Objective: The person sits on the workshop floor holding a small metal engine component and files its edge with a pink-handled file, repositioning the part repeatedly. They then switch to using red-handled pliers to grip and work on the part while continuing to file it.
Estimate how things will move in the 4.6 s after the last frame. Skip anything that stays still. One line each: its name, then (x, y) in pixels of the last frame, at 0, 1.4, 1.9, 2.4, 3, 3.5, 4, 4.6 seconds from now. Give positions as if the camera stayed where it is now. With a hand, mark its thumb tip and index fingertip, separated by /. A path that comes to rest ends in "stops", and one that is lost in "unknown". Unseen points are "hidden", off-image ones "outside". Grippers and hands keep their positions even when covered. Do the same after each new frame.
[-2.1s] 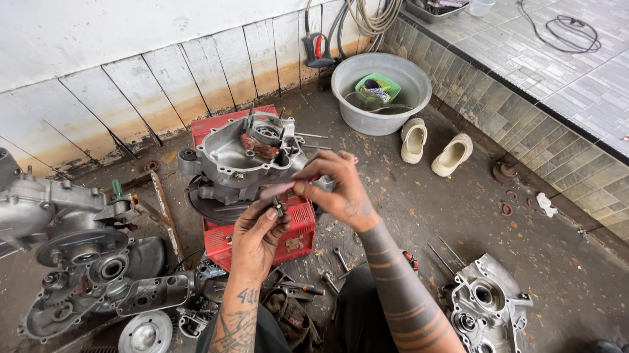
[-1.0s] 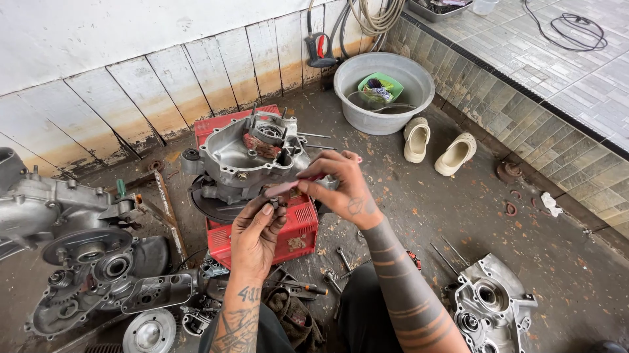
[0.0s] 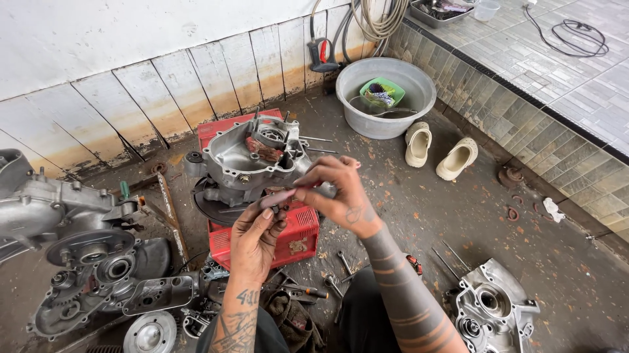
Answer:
pink-handled brush: (305, 187) (315, 181) (303, 193) (311, 187) (321, 178) (319, 182) stops
right hand: (291, 194)/(294, 186) (300, 191)/(303, 182) (287, 201)/(293, 193) (301, 191)/(302, 185) (307, 181)/(307, 178) (306, 188)/(305, 183) stops

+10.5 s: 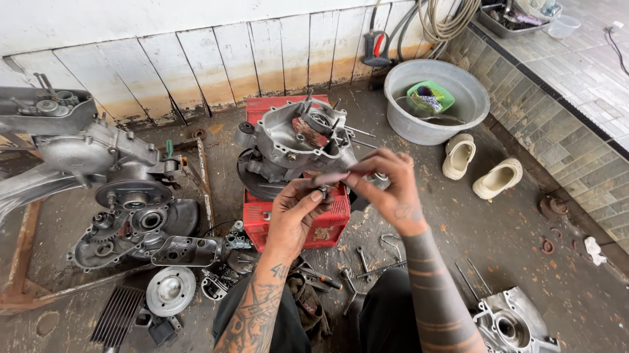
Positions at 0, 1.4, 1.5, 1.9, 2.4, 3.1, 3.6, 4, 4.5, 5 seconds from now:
pink-handled brush: (360, 173) (376, 169) (362, 175) (373, 169) (366, 175) (374, 171) (375, 169) (371, 174) (371, 174) (376, 174)
right hand: (344, 180)/(347, 173) (360, 172)/(364, 165) (346, 185)/(351, 176) (355, 175)/(359, 169) (351, 182)/(354, 174) (359, 177)/(361, 171) (361, 175)/(363, 169) (356, 180)/(359, 174) (356, 177)/(358, 174) (362, 175)/(363, 177)

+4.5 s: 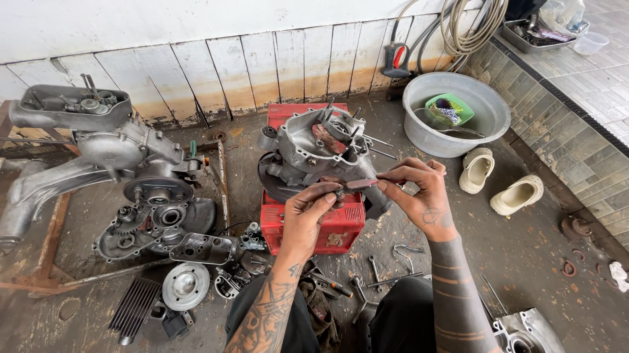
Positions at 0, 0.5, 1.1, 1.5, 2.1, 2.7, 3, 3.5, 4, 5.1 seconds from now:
right hand: (375, 182)/(377, 179) (381, 180)/(381, 182) (379, 180)/(382, 179) (379, 177)/(382, 176) (375, 180)/(379, 175) (375, 179)/(379, 175) (374, 179)/(378, 176) (374, 179)/(377, 176) (382, 173)/(387, 172) (376, 182)/(382, 176)

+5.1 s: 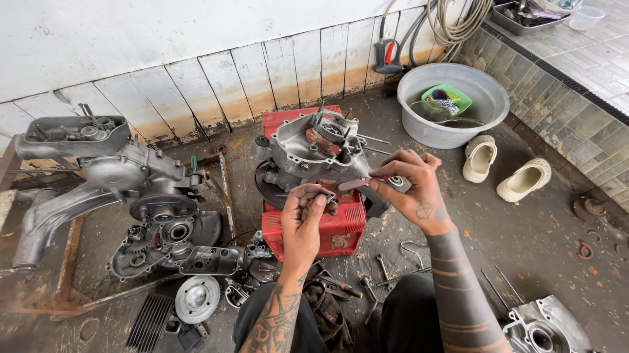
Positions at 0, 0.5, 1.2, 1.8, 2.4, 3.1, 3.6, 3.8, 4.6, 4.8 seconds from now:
left hand: (321, 198)/(320, 188) (324, 198)/(322, 187) (326, 199)/(319, 187) (327, 200)/(317, 188) (321, 198)/(318, 188) (329, 199)/(316, 185) stops

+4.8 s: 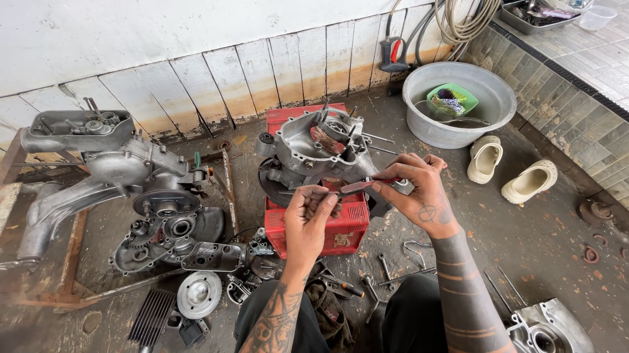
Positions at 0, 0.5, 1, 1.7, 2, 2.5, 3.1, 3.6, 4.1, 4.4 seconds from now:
pink-handled brush: (386, 180) (384, 181) (384, 181) (378, 183) (369, 185) (316, 193) (334, 180) (323, 222) (329, 221) (332, 223)
small metal bolt: (338, 195) (337, 196) (339, 197) (339, 196) (326, 204) (316, 202) (313, 202) (351, 193) stops
left hand: (334, 197)/(328, 192) (332, 196)/(327, 190) (338, 201)/(329, 189) (334, 198)/(326, 184) (324, 201)/(332, 183) (298, 185)/(310, 181) (294, 187)/(305, 181) (320, 200)/(321, 169) (320, 201)/(329, 179) (324, 203)/(335, 183)
right hand: (369, 182)/(375, 180) (368, 182)/(373, 180) (367, 182)/(372, 181) (364, 185)/(367, 184) (355, 187)/(351, 185) (322, 211)/(328, 201) (313, 210)/(322, 203) (348, 197)/(347, 188) stops

